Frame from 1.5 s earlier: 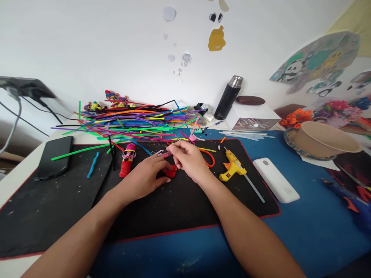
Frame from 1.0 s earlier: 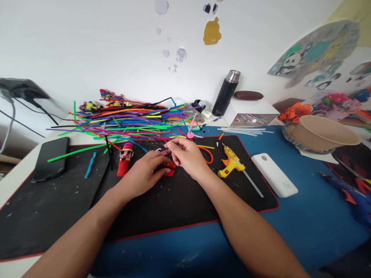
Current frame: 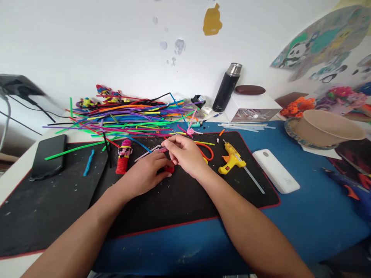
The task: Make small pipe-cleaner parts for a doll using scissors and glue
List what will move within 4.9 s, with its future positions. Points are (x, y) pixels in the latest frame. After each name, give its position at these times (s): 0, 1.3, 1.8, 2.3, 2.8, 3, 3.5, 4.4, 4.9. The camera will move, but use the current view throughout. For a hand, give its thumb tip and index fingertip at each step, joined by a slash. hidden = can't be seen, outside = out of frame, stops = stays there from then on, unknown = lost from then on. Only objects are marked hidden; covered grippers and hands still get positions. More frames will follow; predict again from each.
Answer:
left hand: (172, 172)/(173, 170) (164, 168)/(167, 171) (164, 166)/(166, 172) (164, 166)/(166, 171) (168, 170)/(168, 172) (168, 171)/(167, 173) (167, 171)/(167, 173) (162, 155)/(161, 157) (123, 132)/(124, 131)
right hand: (164, 142)/(163, 147) (173, 164)/(176, 167) (175, 167)/(175, 170) (174, 167)/(175, 171) (172, 169)/(176, 171) (172, 170)/(175, 171) (173, 171)/(175, 172) (173, 158)/(175, 157) (173, 163)/(174, 161)

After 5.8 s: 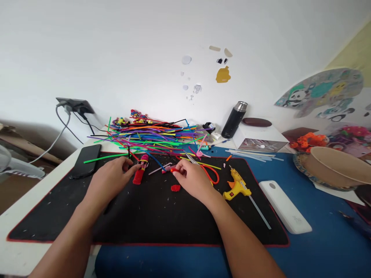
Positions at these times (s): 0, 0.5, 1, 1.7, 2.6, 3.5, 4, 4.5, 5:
red pipe-cleaner doll with pink hat: (141, 169) (141, 169) (144, 168) (139, 161) (183, 150) (177, 148) (174, 147) (177, 150) (179, 153)
small red pipe-cleaner coil: (173, 169) (172, 169) (171, 171) (169, 172) (179, 160) (176, 161) (175, 163) (178, 158) (178, 160)
left hand: (139, 165)/(132, 169) (113, 163)/(109, 160) (142, 175)/(136, 180) (137, 165)/(135, 171) (179, 158)/(173, 158) (173, 156)/(169, 160) (170, 154)/(166, 158) (174, 158)/(168, 159) (178, 164)/(172, 162)
right hand: (176, 172)/(178, 173) (174, 171)/(176, 172) (172, 173)/(174, 173) (170, 175)/(173, 175) (178, 164)/(181, 164) (174, 168)/(177, 171) (176, 165)/(177, 166) (179, 161)/(181, 163) (180, 162)/(181, 164)

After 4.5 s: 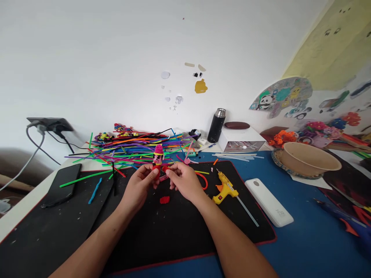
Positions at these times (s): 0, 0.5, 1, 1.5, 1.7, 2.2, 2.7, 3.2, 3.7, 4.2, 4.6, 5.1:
red pipe-cleaner doll with pink hat: (158, 161) (160, 164) (161, 164) (161, 164) (155, 162) (148, 164) (145, 168) (142, 171) (140, 168) stops
small red pipe-cleaner coil: (165, 168) (165, 170) (165, 169) (165, 169) (163, 169) (162, 172) stops
left hand: (160, 169)/(154, 171) (164, 174)/(159, 173) stops

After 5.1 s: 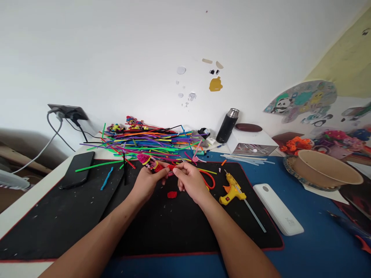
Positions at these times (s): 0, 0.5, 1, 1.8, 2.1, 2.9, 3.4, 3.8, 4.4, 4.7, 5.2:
red pipe-cleaner doll with pink hat: (151, 163) (156, 160) (162, 159) (168, 160) stops
left hand: (171, 168)/(169, 168) (172, 169)/(169, 169) (173, 172)/(173, 168) (175, 176)/(176, 172) stops

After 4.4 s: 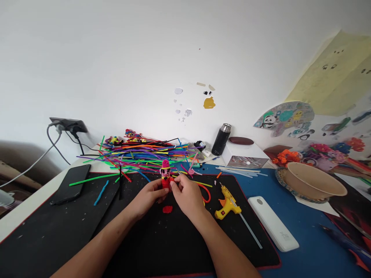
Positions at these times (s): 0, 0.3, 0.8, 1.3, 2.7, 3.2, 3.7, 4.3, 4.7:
red pipe-cleaner doll with pink hat: (166, 174) (166, 174) (166, 174) (166, 174) (158, 173) (153, 173) (150, 178) stops
small red pipe-cleaner coil: (171, 179) (171, 179) (171, 179) (171, 179) (173, 176) (170, 179) (171, 178) (167, 184) (163, 189)
left hand: (171, 190)/(172, 188) (171, 190)/(172, 188) (171, 190)/(172, 188) (171, 190)/(172, 188) (160, 185)/(155, 178) (152, 178)/(147, 176) (147, 183)/(141, 183) (146, 185)/(140, 187) (148, 178)/(143, 181)
right hand: (173, 182)/(173, 185) (173, 182)/(173, 185) (173, 183)/(173, 185) (173, 183)/(173, 185) (177, 178)/(177, 183) (174, 180)/(175, 185) (175, 179)/(176, 184) (171, 184)/(171, 188) (167, 189)/(167, 193)

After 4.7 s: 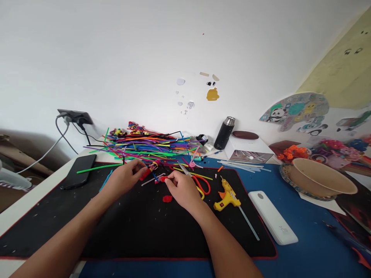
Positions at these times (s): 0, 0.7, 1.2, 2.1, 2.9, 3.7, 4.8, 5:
small red pipe-cleaner coil: (163, 179) (163, 193) stops
short pale pink pipe cleaner: hidden hidden hidden hidden (201, 160) (166, 165) (169, 170) (168, 170)
short pale pink pipe cleaner: (149, 181) hidden hidden hidden hidden hidden hidden (157, 165)
left hand: (148, 168)/(144, 171) (157, 171)/(157, 173) (159, 175)/(162, 176) (155, 170)/(156, 170) (155, 169)/(156, 170) (156, 176)/(157, 179) (157, 175)/(157, 178) (156, 167)/(155, 170)
right hand: (167, 180)/(167, 183) (167, 191)/(167, 195) (167, 188)/(170, 195) (202, 163)/(201, 165) (204, 165)/(204, 167) (167, 169)/(170, 173) (170, 173)/(172, 178) (170, 173)/(171, 178)

